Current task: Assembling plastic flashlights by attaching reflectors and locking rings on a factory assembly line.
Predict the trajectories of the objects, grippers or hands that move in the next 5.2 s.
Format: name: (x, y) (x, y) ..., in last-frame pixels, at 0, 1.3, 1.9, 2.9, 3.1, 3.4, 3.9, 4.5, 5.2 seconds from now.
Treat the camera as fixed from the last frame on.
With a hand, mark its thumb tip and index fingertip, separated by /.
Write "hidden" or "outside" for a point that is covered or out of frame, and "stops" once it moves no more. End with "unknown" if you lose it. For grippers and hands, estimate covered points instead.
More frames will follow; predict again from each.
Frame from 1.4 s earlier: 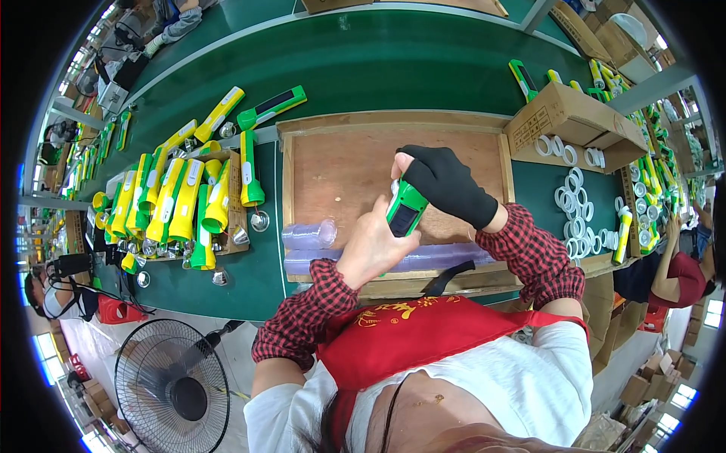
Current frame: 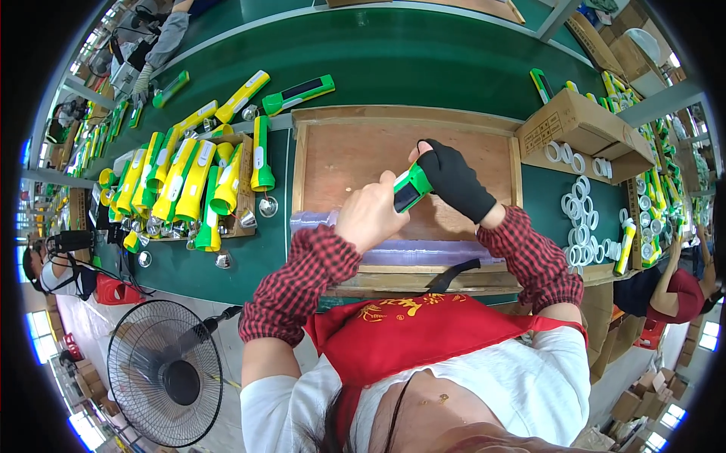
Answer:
green and yellow flashlight: (404, 195) (389, 216) (404, 184) (405, 241) (407, 193) (406, 220) (426, 123) (472, 72) (499, 87)
green and yellow flashlight: (298, 94) (298, 94) (298, 94) (298, 94) (298, 94) (298, 94) (298, 94) (344, 63) (401, 254)
silver reflector cup: (250, 112) (250, 112) (250, 112) (250, 112) (250, 112) (250, 112) (250, 112) (295, 50) hidden
white locking ring: hidden hidden hidden hidden hidden (435, 167) hidden hidden (505, 107)
left hand: (408, 219)/(395, 202) (408, 235)/(394, 217) (402, 206)/(392, 189) (426, 259)/(423, 250) (411, 225)/(404, 212) (422, 236)/(424, 230) (381, 138)/(348, 114) (338, 59)/(330, 62) (408, 219)/(418, 214)
right hand: (421, 149)/(415, 165) (413, 160)/(400, 174) (423, 142)/(412, 153) (420, 181)/(413, 197) (420, 152)/(411, 170) (423, 141)/(406, 175) (459, 86)/(454, 99) (454, 81)/(464, 78) (424, 237)/(419, 223)

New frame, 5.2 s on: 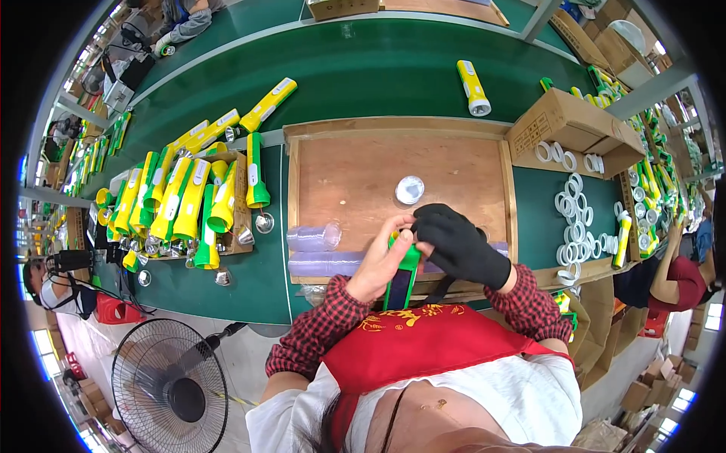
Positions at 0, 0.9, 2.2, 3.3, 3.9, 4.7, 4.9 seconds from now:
green and yellow flashlight: (400, 270) (414, 267) (464, 302) (387, 304) (404, 268) (407, 276) (400, 221)
white locking ring: hidden hidden hidden (387, 272) (426, 226) (446, 247) (429, 194)
left hand: (406, 230)/(415, 224) (399, 240)/(410, 233) (397, 249)/(401, 244) (397, 279)/(416, 265) (424, 277)/(424, 261) (431, 287)/(427, 276) (397, 240)/(393, 217)
right hand: (422, 247)/(417, 233) (422, 229)/(423, 217) (556, 198)/(566, 201) (402, 275)/(392, 264) (418, 238)/(425, 212) (422, 251)/(420, 225) (411, 200)/(418, 194)

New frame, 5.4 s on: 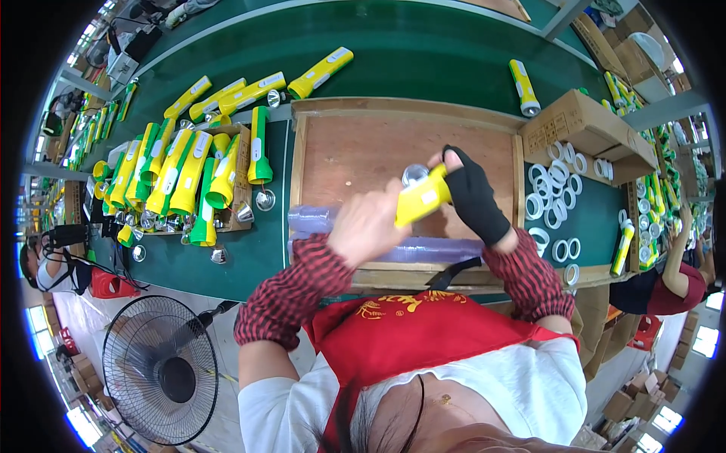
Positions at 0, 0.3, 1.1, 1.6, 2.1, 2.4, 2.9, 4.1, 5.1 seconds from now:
green and yellow flashlight: (412, 204) (417, 214) (473, 66) (493, 79) stops
green and yellow flashlight: (321, 71) (321, 71) (333, 62) (395, 194) (399, 268) (393, 269) (395, 267) (403, 278) (394, 269)
silver reflector cup: (275, 99) (275, 99) (289, 87) (391, 106) (406, 229) (392, 235) (396, 230) (411, 248) (400, 243)
white locking ring: (454, 178) (464, 176) (487, 129) (500, 99) stops
white locking ring: hidden hidden hidden hidden hidden hidden hidden (529, 205) (426, 218)
clear round lens: hidden hidden hidden hidden hidden hidden (421, 180) (402, 247) (399, 247)
left hand: (411, 234)/(405, 213) (425, 244)/(425, 227) (320, 62)/(314, 68) (407, 157)/(404, 142) (407, 227)/(413, 217) (404, 230)/(410, 226) (402, 230)/(410, 227) (411, 256)/(418, 241) (397, 247)/(413, 238)
right hand: (457, 164)/(433, 172) (471, 156)/(433, 162) (469, 86)/(482, 79) (424, 113)/(410, 125) (430, 242)/(416, 229) (425, 199)/(424, 186) (435, 185)/(436, 181) (531, 220)/(531, 208) (432, 232)/(432, 212)

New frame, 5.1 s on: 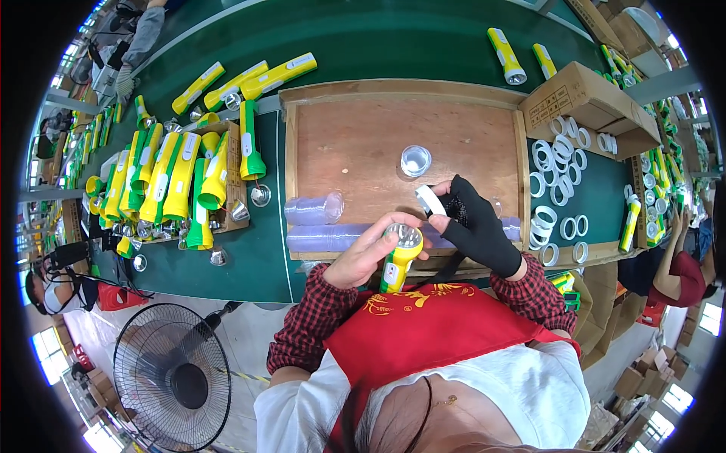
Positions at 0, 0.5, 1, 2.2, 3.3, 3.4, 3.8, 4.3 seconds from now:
green and yellow flashlight: (398, 260) (394, 262) (390, 260) (393, 266) (430, 231) (427, 201) (416, 179) (422, 205)
white locking ring: (430, 203) (429, 202) (421, 205) (407, 227) (457, 180) (454, 171) (440, 150) (454, 152)
left hand: (400, 236)/(417, 224) (400, 239)/(415, 226) (394, 238)/(401, 224) (407, 247)/(413, 221) (437, 264)/(444, 243) (420, 225)/(417, 201) (414, 204)/(405, 178) (438, 224)/(435, 203)
right hand: (437, 217)/(435, 195) (433, 215)/(435, 199) (423, 220)/(419, 199) (413, 242)/(406, 225) (444, 203)/(452, 171) (436, 188)/(449, 157) (422, 170)/(429, 144) (434, 184)/(426, 144)

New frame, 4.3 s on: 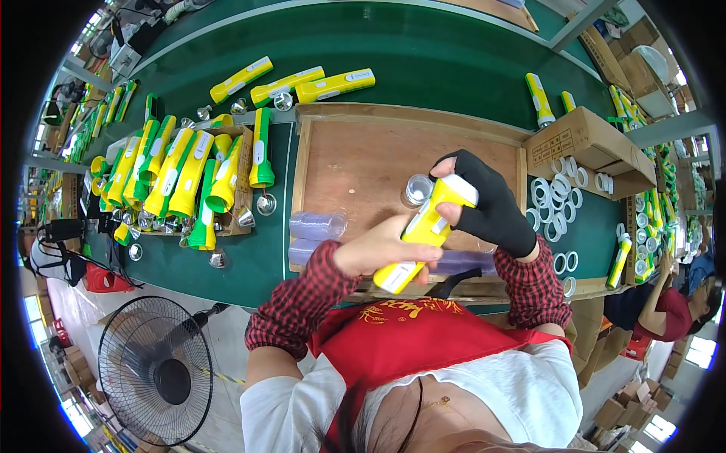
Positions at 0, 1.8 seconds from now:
green and yellow flashlight: (424, 234) (419, 204)
left hand: (438, 253)/(436, 232) (410, 228)/(408, 204)
right hand: (438, 216)/(436, 178) (433, 190)/(443, 177)

